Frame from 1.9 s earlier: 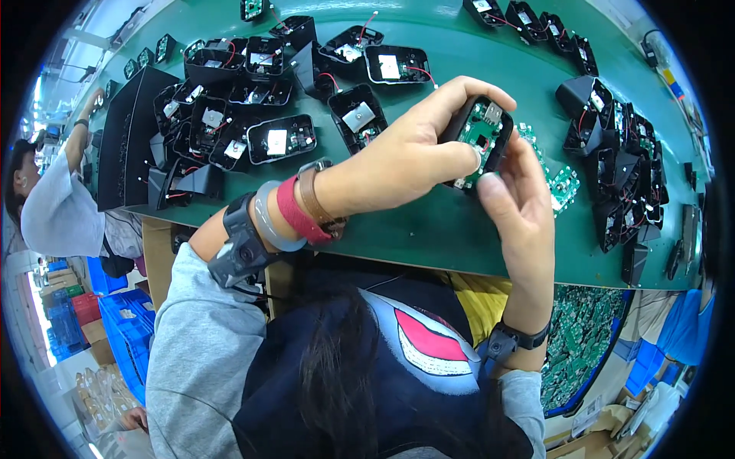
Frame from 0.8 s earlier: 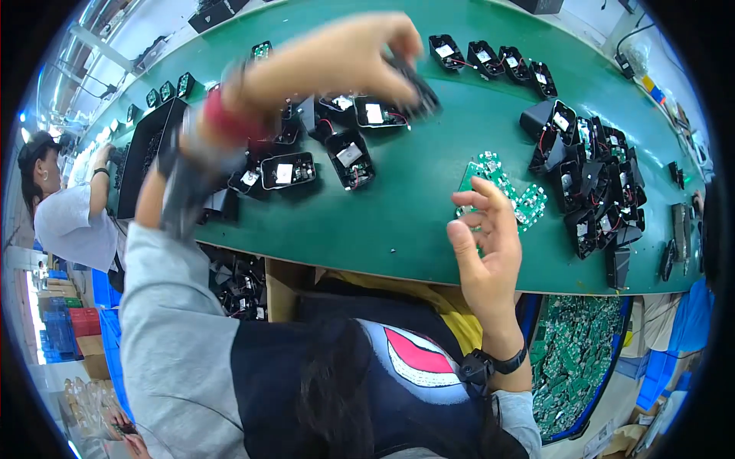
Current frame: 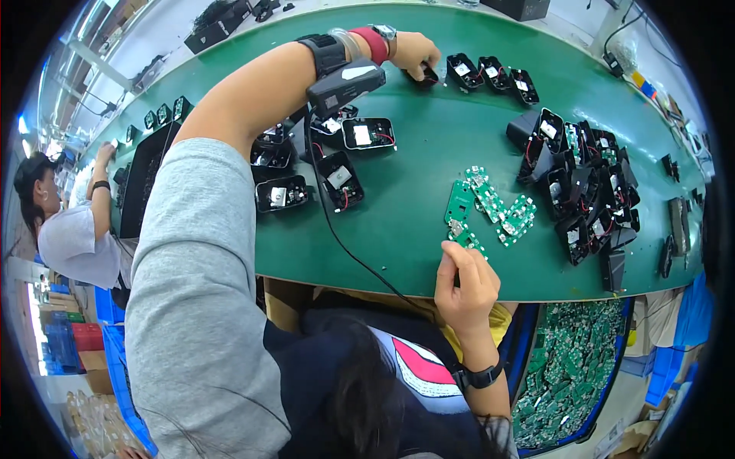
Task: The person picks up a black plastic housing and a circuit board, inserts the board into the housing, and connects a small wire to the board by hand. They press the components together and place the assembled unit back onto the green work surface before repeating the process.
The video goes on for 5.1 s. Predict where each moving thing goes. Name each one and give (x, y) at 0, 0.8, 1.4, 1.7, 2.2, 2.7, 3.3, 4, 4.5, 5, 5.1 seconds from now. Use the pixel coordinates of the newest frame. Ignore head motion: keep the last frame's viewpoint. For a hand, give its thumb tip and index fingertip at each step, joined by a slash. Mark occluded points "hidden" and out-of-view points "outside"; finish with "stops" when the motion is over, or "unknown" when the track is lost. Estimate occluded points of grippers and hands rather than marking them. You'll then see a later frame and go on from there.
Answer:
black plastic housing: (421, 75) (441, 218) (441, 222) (444, 231) (441, 243) (444, 244) (439, 248) (436, 214) (445, 225) (446, 233) (447, 233)
green circuit board: (491, 204) (491, 204) (498, 197) (500, 203) (445, 204) (469, 210) (466, 218) (452, 212) (442, 208) (448, 224) (450, 225)
left hand: (420, 80)/(428, 67) (449, 196)/(463, 196) (444, 194)/(457, 200) (449, 205)/(460, 211) (451, 211)/(460, 211) (452, 212)/(460, 219) (452, 214)/(463, 217) (439, 207)/(449, 168) (447, 242)/(462, 168) (447, 267)/(460, 158) (444, 265)/(461, 157)
right hand: (448, 255)/(446, 245) (514, 209)/(514, 193) (491, 202)/(495, 176) (511, 182)/(505, 167) (456, 222)/(444, 207) (463, 237)/(455, 230) (452, 249)/(444, 236) (440, 189)/(440, 172) (468, 212)/(472, 187) (473, 202)/(475, 197) (477, 202)/(477, 198)

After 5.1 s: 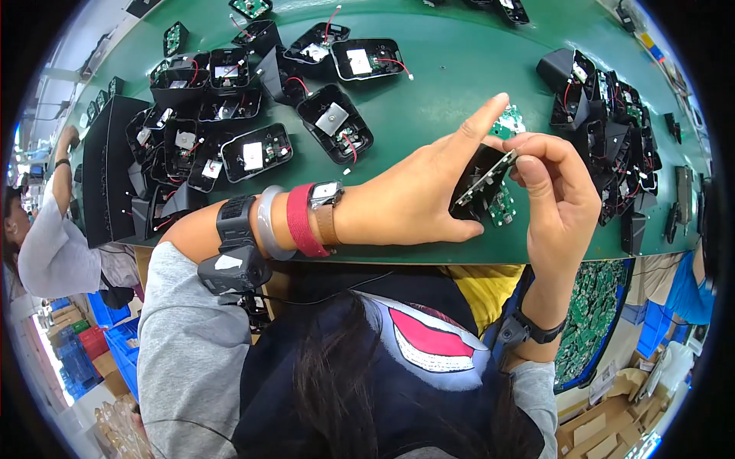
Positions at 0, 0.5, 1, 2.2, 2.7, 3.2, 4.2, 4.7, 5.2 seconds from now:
black plastic housing: (475, 184) (483, 184) (486, 193) (482, 192) (465, 175) (466, 177) (464, 172) (465, 178) (474, 180)
green circuit board: (487, 179) (496, 182) (500, 201) (499, 193) (481, 173) (486, 178) (481, 174) (482, 179) (490, 181)
left hand: (475, 225)/(501, 94) (489, 234)/(515, 122) (488, 268)/(507, 165) (477, 220)/(507, 168) (470, 206)/(498, 142) (478, 210)/(503, 145) (472, 205)/(497, 150) (468, 209)/(499, 148) (473, 205)/(506, 148)
right hand: (525, 154)/(521, 147) (546, 140)/(534, 136) (529, 193)/(531, 178) (536, 184)/(540, 172) (497, 191)/(495, 176) (493, 203)/(546, 175) (494, 195)/(498, 184) (487, 191)/(498, 183) (489, 183)/(513, 171)

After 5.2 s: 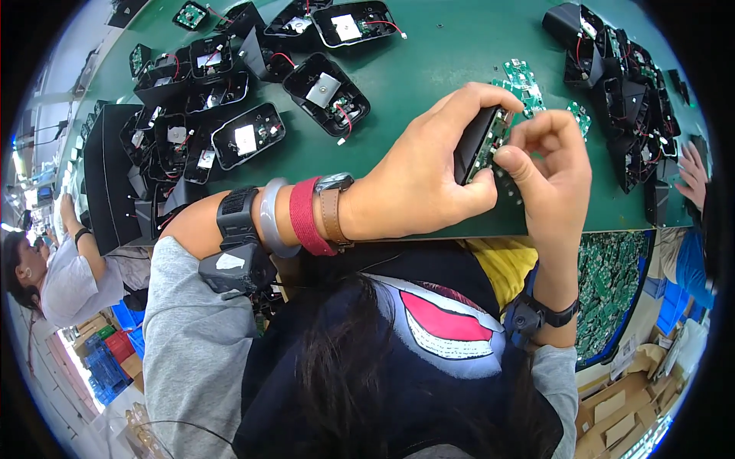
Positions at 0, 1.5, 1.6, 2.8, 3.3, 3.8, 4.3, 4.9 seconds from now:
black plastic housing: (475, 145) (499, 132) (493, 129) (208, 6) stops
black plastic housing: hidden outside outside outside outside outside (462, 129) (449, 118)
green circuit board: (491, 143) (522, 132) (513, 130) hidden hidden (204, 9) stops
green circuit board: (524, 87) (524, 87) (524, 87) (524, 87) (524, 87) (524, 87) (524, 87) (544, 112)
left hand: (481, 174)/(511, 109) (480, 163)/(497, 88) (477, 160)/(492, 83) outside outside outside (463, 117)/(474, 73) (473, 104)/(480, 78)
right hand: (497, 149)/(522, 134) (483, 160)/(497, 94) (479, 156)/(493, 90) (479, 183)/(485, 166) (476, 187)/(483, 173) (501, 185)/(503, 168) (527, 106)/(535, 69) (550, 123)/(561, 91)

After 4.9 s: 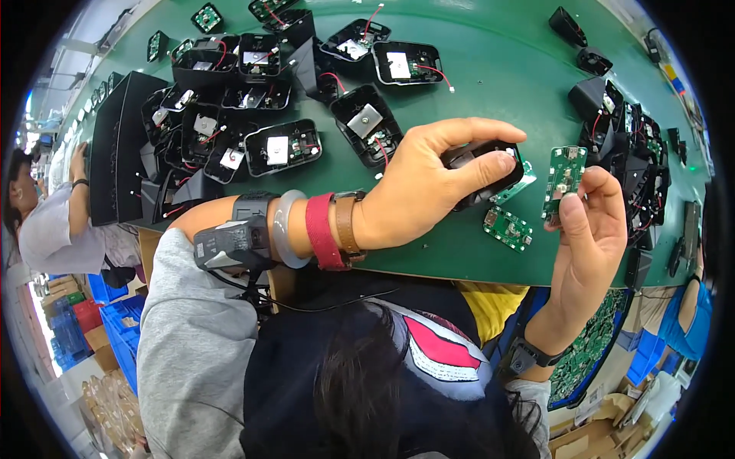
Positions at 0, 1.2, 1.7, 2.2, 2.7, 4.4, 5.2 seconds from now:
black plastic housing: (482, 172) (500, 186) (498, 222) (497, 199) (494, 197) (486, 195) (486, 205)
green circuit board: (564, 184) (524, 164) (509, 208) (511, 186) (512, 194) (500, 195) (496, 202)
left hand: (506, 165)/(515, 141) (493, 181)/(519, 129) (515, 168)/(530, 166) (505, 215)/(520, 136) (515, 237)/(522, 133) (495, 235)/(519, 151) (487, 228)/(524, 154)
right hand: (566, 193)/(581, 165) (539, 172)/(543, 159) (530, 179)/(525, 167) (546, 180)/(547, 156) (540, 181)/(539, 163) (512, 207)/(520, 201) (506, 212)/(516, 206)

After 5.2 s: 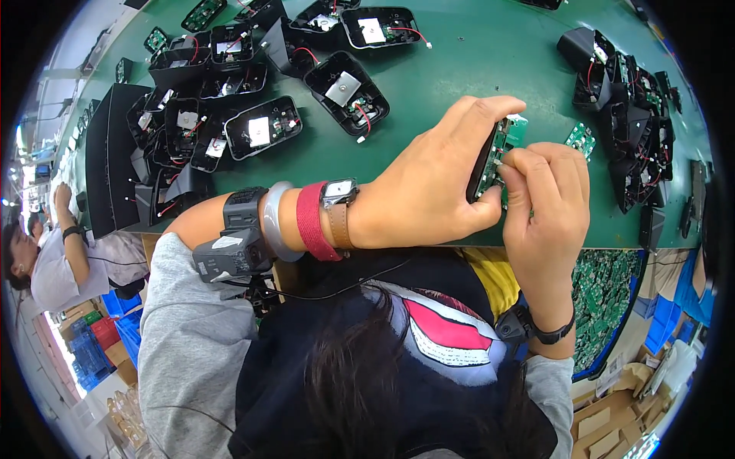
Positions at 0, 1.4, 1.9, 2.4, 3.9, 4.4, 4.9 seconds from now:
black plastic housing: (482, 161) (492, 159) (496, 167) (497, 170) outside stops
green circuit board: (494, 157) (496, 154) (500, 164) (502, 165) outside stops
left hand: (487, 186)/(516, 102) (481, 180)/(518, 114) (487, 171)/(516, 121) (487, 177)/(519, 136) outside outside outside
right hand: (506, 168)/(516, 160) (508, 175)/(509, 158) (512, 181)/(515, 165) (511, 176)/(526, 156) (515, 179)/(523, 179) stops

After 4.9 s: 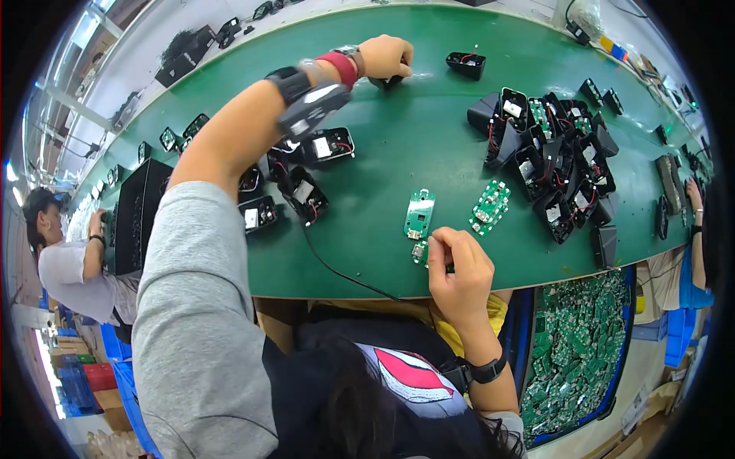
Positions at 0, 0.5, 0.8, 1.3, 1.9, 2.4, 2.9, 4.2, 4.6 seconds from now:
black plastic housing: (387, 78) (369, 228) (378, 209) (375, 222) (376, 239) (377, 252) (383, 242) (390, 221) (391, 220)
green circuit board: (419, 213) (419, 213) (424, 210) (460, 192) (394, 209) (402, 207) (383, 214) (407, 215) (407, 214)
left hand: (412, 74)/(408, 61) (374, 186)/(399, 193) (390, 198)/(394, 177) (398, 205)/(413, 200) (405, 229)/(411, 216) (400, 227)/(424, 206) (380, 162)/(431, 184) (408, 247)/(432, 194) (407, 255)/(434, 193)
right hand: (438, 240)/(439, 238) (455, 221)/(459, 212) (424, 225)/(437, 205) (475, 195)/(474, 189) (423, 207)/(423, 196) (427, 199)/(422, 194) (408, 197)/(402, 176) (427, 224)/(428, 217) (428, 227)/(448, 197)

